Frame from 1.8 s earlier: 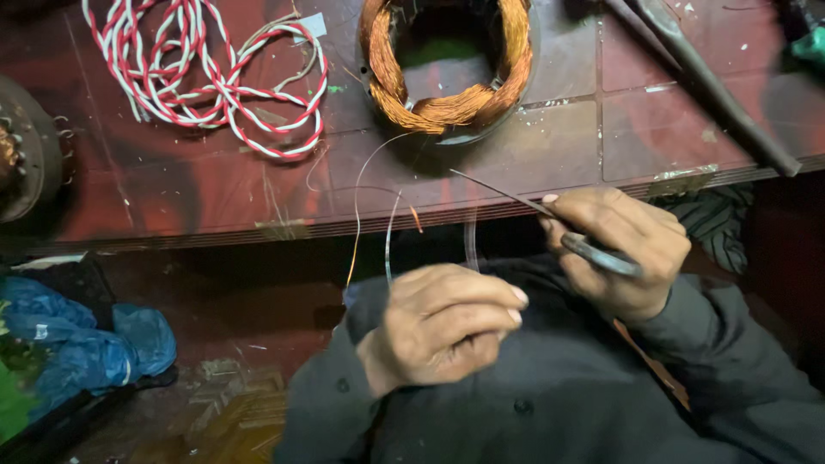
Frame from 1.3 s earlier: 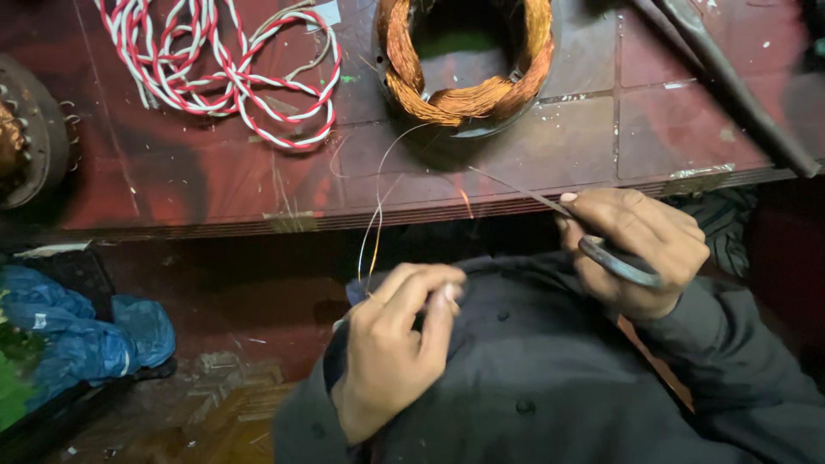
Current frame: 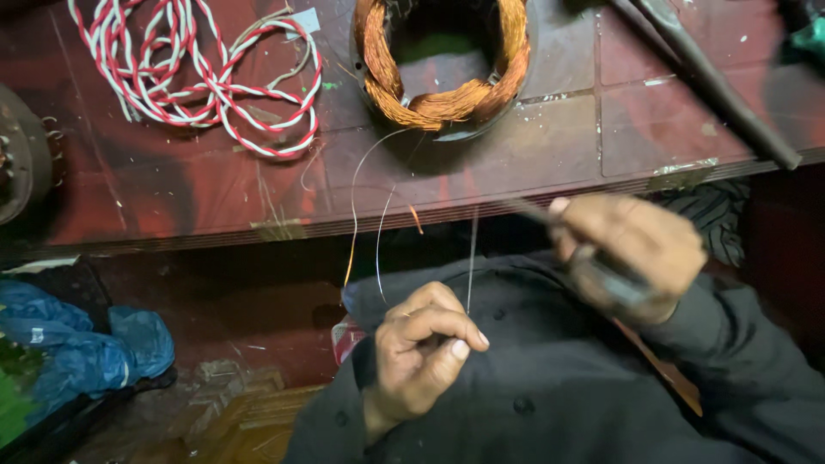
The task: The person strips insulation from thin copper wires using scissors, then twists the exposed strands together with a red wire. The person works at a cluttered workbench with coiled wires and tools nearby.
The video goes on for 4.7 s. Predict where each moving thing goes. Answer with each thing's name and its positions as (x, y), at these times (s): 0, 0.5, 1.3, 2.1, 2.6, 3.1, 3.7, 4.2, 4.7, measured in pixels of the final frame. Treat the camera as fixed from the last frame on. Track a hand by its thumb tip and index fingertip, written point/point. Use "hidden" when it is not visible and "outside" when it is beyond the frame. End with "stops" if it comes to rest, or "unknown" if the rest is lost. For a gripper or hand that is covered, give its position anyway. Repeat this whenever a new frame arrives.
large metal scissors: (574, 241) (564, 233) (542, 300) (555, 307) (582, 242) (581, 235) (580, 240) (548, 295) (570, 313)
thin copper lead wire: (472, 264) (452, 236) (477, 245) (482, 251) (478, 256) (449, 243) (467, 241) (469, 237) (475, 249)
left hand: (463, 345)/(476, 340) (470, 313)/(486, 305) (458, 328)/(475, 337) (469, 339)/(482, 344) (477, 335)/(492, 331) (438, 284)/(427, 260) (449, 330)/(460, 335) (460, 338)/(472, 339) (447, 335)/(451, 317)
right hand: (569, 220)/(565, 201) (556, 220)/(558, 204) (532, 297)/(526, 275) (549, 307)/(540, 288) (573, 225)/(569, 205) (569, 220)/(572, 203) (570, 214)/(565, 189) (547, 304)/(535, 272) (565, 323)/(561, 288)

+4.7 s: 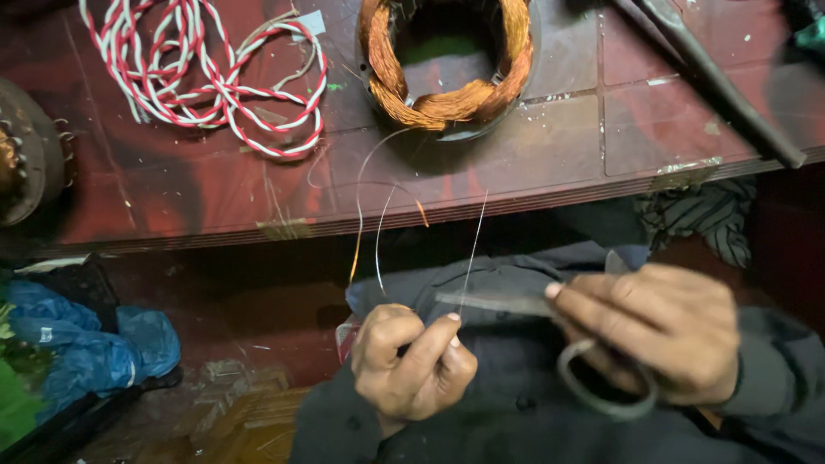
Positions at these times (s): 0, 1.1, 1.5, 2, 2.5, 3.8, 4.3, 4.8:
large metal scissors: (567, 309) (571, 239) (528, 307) (551, 260) (551, 239) (551, 228) (536, 276) (569, 241)
thin copper lead wire: (474, 247) (470, 239) (468, 236) (470, 238) (458, 246) hidden (483, 235) (481, 246)
left hand: (447, 331)/(451, 314) (411, 272)/(411, 256) (439, 328)/(454, 319) (447, 338)/(457, 341) (448, 339)/(455, 342) (416, 265)/(404, 247) (456, 332)/(469, 334) (458, 342)/(469, 348)
right hand: (562, 320)/(558, 284) (562, 222)/(567, 207) (525, 311)/(520, 286) (555, 278)/(540, 247) (540, 226)/(537, 202) (551, 225)/(542, 201) (526, 288)/(516, 261) (562, 226)/(557, 198)

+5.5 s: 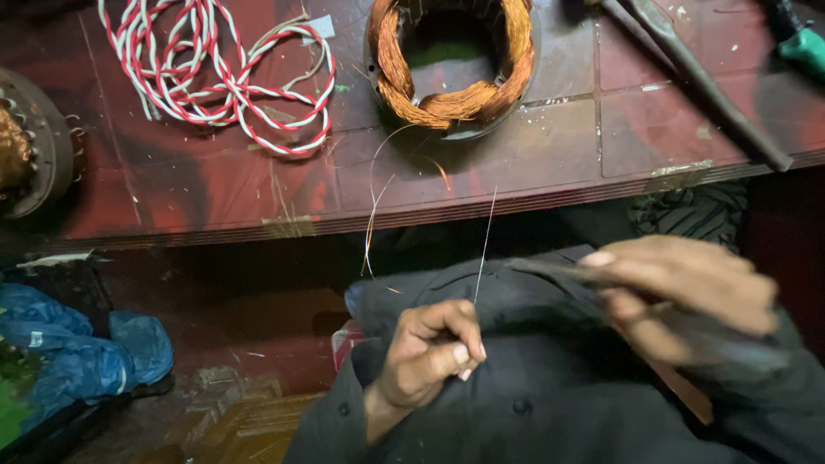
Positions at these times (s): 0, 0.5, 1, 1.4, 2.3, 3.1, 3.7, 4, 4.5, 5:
large metal scissors: (619, 286) (790, 183) outside outside outside (778, 299) (610, 247) (605, 225) (629, 194) (748, 140)
thin copper lead wire: (486, 245) (467, 248) stops
left hand: (462, 353)/(476, 353) (484, 390)/(498, 391) (480, 328)/(490, 324) (477, 306)/(484, 304) (781, 373)/(750, 232) (754, 293)/(714, 191) (646, 233)/(630, 139) (630, 191)/(596, 99) (662, 198)/(629, 116) (616, 345)/(592, 247)
right hand: (616, 289)/(611, 266) (795, 156)/(811, 137) outside outside outside outside (578, 286)/(637, 279) (627, 300)/(649, 221) (601, 324)/(666, 216) (712, 206)/(786, 141)

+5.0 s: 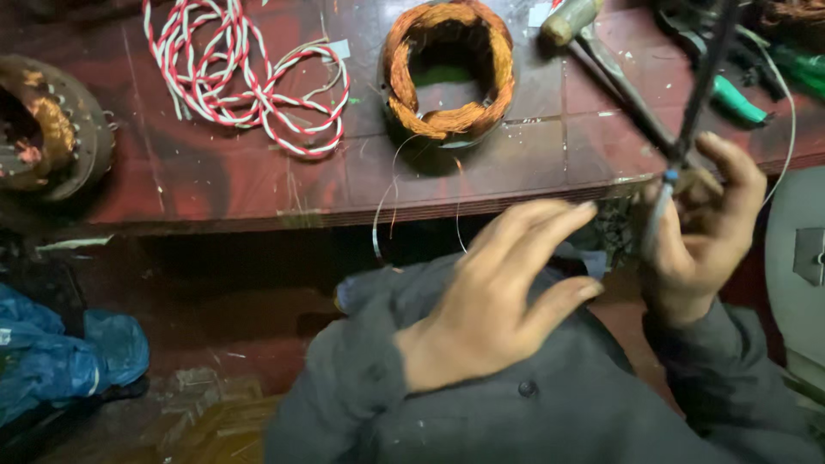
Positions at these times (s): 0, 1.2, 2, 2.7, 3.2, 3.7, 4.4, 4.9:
large metal scissors: (681, 148) (591, 17) (599, 9) stops
thin copper lead wire: (373, 222) (373, 222) (373, 222) (373, 222) (373, 222) (400, 245) (398, 205) (398, 205)
thin copper lead wire: hidden hidden (465, 186) (529, 74) (588, 98) (629, 82) stops
left hand: (586, 292)/(568, 217) (495, 278)/(513, 222) (437, 227)/(427, 184) (431, 217)/(421, 181) (399, 199)/(391, 176) (413, 183)/(430, 154) (343, 345)/(335, 339) (372, 303)/(351, 299)
right hand: (656, 199)/(707, 150) (604, 25)/outside (486, 170)/(488, 156) (509, 114)/(530, 92) (655, 145)/(654, 144) (728, 156)/(731, 150) (682, 31)/(689, 19) outside

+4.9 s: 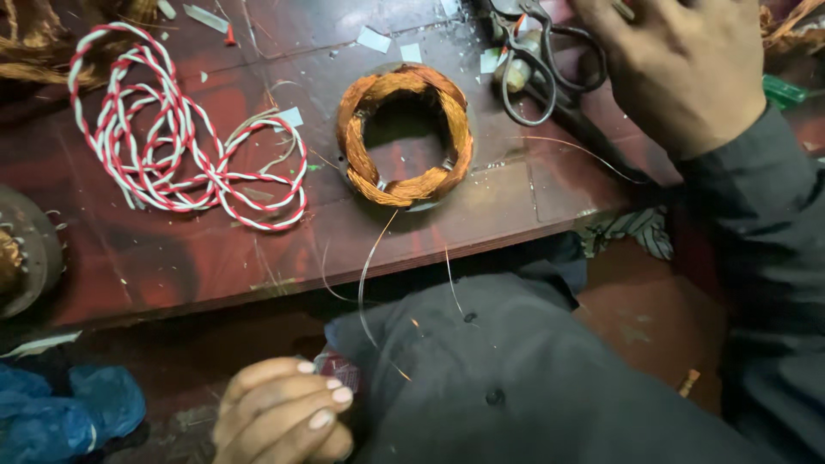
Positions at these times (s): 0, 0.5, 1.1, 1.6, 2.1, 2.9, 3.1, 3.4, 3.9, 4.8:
red-wire continuity tester with orange probes: hidden hidden hidden hidden (603, 401) (484, 415) (475, 380) (458, 326) (444, 306) (438, 289)
thin copper lead wire: (362, 284) (362, 284) (362, 284) (362, 284) (362, 284) (362, 284) (362, 284) (352, 285) (358, 280) (360, 262)
left hand: (346, 404)/(322, 411) (365, 408)/(343, 376) (344, 434)/(328, 397) outside (554, 333)/(598, 269) (451, 320)/(470, 299) (409, 313)/(425, 291) (365, 316)/(350, 279) (377, 289)/(355, 266) (348, 275)/(344, 257)
right hand: (585, 56)/(588, 44) (596, 14)/(594, 4) (714, 35)/(705, 24) (698, 322)/(678, 311) (717, 454)/(688, 447) (534, 407)/(515, 345) (548, 357)/(543, 303) (635, 309)/(627, 298) (570, 333)/(551, 316) (551, 188)/(545, 175)

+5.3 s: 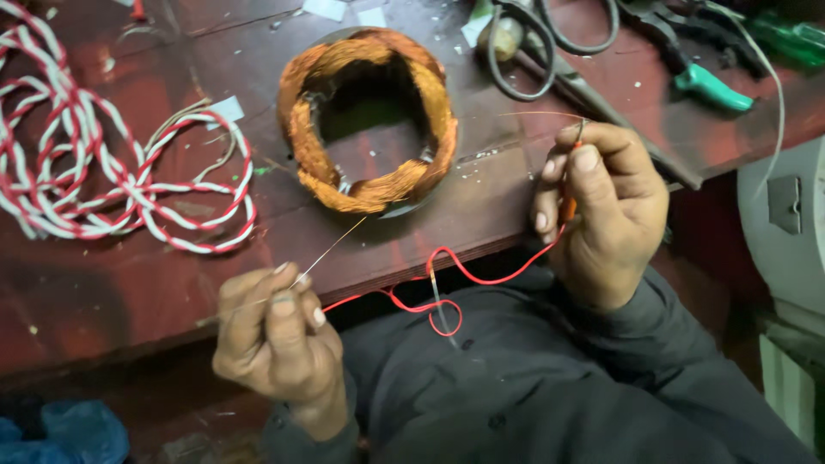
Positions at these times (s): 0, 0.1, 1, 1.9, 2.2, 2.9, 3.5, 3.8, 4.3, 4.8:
red-wire continuity tester with orange probes: (432, 281) (433, 272) (442, 272) (416, 285) (414, 289) (411, 295) (411, 300) (410, 303) (383, 327) (346, 331)
thin copper lead wire: (313, 267) (315, 261) (320, 259) (285, 271) (280, 273) (272, 277) (272, 281) (270, 284) (272, 278) (257, 288)
thin copper lead wire: (554, 113) (565, 110) (588, 126) (546, 89) (555, 83) (553, 89) (559, 130) (560, 134) (500, 113) (500, 113)
left hand: (282, 294)/(284, 272) (276, 294)/(286, 275) (276, 293)/(285, 274) (275, 278)/(298, 261) (271, 279)/(281, 258) (263, 275)/(278, 279) (257, 281)/(276, 284) (258, 282)/(275, 284) (258, 272)/(277, 277) (262, 278)/(280, 276)
right hand: (589, 152)/(569, 149) (611, 160)/(586, 155) (668, 158)/(634, 176) (658, 158)/(626, 181) (651, 159)/(621, 181) (644, 167)/(616, 184) (650, 198)/(623, 210) (655, 210)/(626, 218) (442, 304)/(427, 282) (328, 283)/(329, 263)

